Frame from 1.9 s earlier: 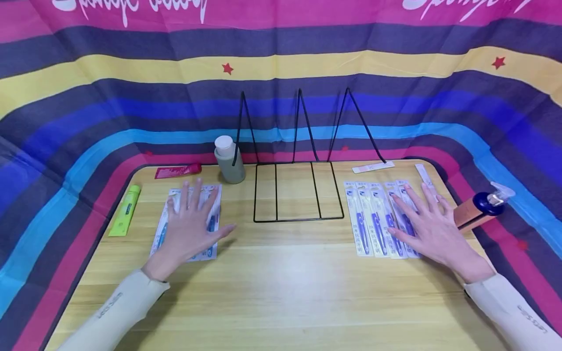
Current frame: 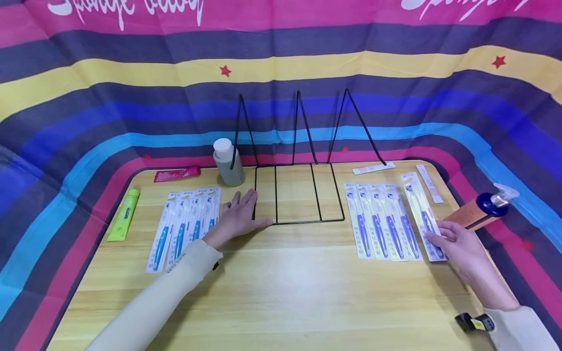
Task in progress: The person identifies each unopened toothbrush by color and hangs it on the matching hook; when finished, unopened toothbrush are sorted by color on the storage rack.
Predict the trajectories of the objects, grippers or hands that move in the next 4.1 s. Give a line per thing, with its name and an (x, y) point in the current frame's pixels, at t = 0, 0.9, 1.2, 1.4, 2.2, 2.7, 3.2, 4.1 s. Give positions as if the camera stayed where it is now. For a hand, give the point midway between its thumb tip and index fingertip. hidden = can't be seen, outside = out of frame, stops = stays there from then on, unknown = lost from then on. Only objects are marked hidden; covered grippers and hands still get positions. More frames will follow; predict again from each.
packaged purple toothbrush: (423, 216) (338, 189) (317, 187) (312, 180) (298, 136) (299, 127) (294, 125) (294, 125)
right hand: (429, 231) (346, 213) (328, 209) (319, 199) (299, 156) (303, 145) (352, 160) (412, 229)

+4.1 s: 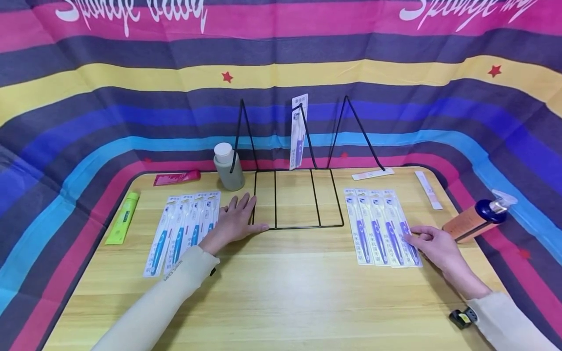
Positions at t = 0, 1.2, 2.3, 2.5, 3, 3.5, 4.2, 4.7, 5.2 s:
packaged purple toothbrush: (402, 227) (353, 212) (304, 169) (300, 155) (301, 143) stops
right hand: (411, 235) (364, 223) (312, 189) (311, 171) (311, 159) (355, 175) (397, 224) (399, 229) (393, 223)

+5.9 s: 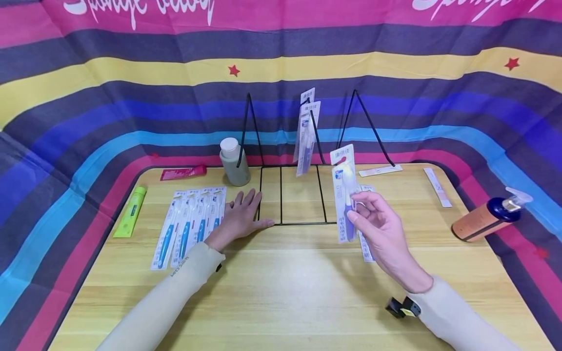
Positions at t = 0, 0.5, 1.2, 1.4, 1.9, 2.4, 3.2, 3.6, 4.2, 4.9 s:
packaged purple toothbrush: (346, 194) (320, 181) (311, 145) (306, 145) stops
packaged purple toothbrush: (371, 194) (371, 194) (371, 194) (371, 194) (371, 194) (380, 225) (383, 221) (357, 206) (332, 182) (315, 164)
right hand: (351, 208) (327, 193) (316, 160) (322, 163) (369, 184) (386, 221) (387, 221) (363, 214) (338, 200) (319, 177)

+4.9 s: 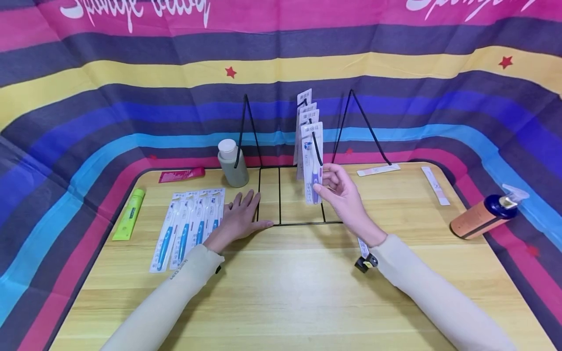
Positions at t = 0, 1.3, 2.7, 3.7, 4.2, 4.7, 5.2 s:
packaged purple toothbrush: (363, 247) (362, 223) (339, 195) (312, 167) stops
right hand: (317, 177) (366, 220) (345, 211) (321, 188) (338, 194) (341, 204) unknown

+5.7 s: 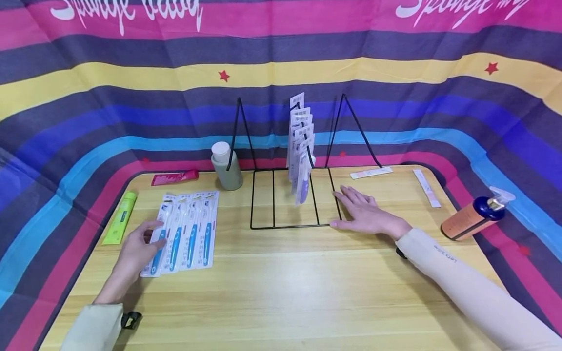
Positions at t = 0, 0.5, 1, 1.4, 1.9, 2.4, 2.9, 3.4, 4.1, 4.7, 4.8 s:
packaged blue toothbrush: (158, 237) (151, 214) (192, 199) (220, 203) (235, 186) (239, 147) (240, 136) stops
left hand: (155, 232) (140, 215) (179, 207) (208, 218) (228, 198) (237, 162) (237, 147) (202, 169) (167, 228) stops

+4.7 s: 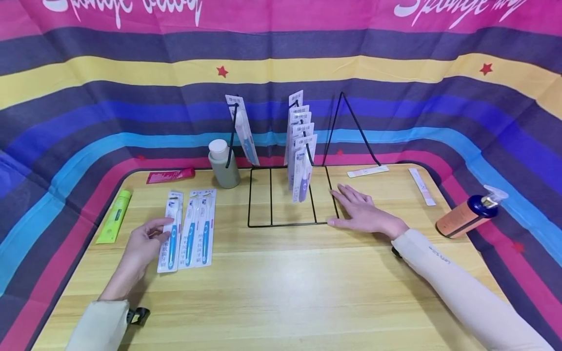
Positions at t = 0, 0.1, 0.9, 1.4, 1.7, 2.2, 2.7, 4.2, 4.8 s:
packaged blue toothbrush: (170, 232) (170, 232) (198, 198) (228, 200) (231, 188) (236, 155) (237, 142) stops
left hand: (163, 229) (163, 228) (191, 213) (219, 218) (225, 204) (233, 173) (231, 160) (183, 224) (183, 225)

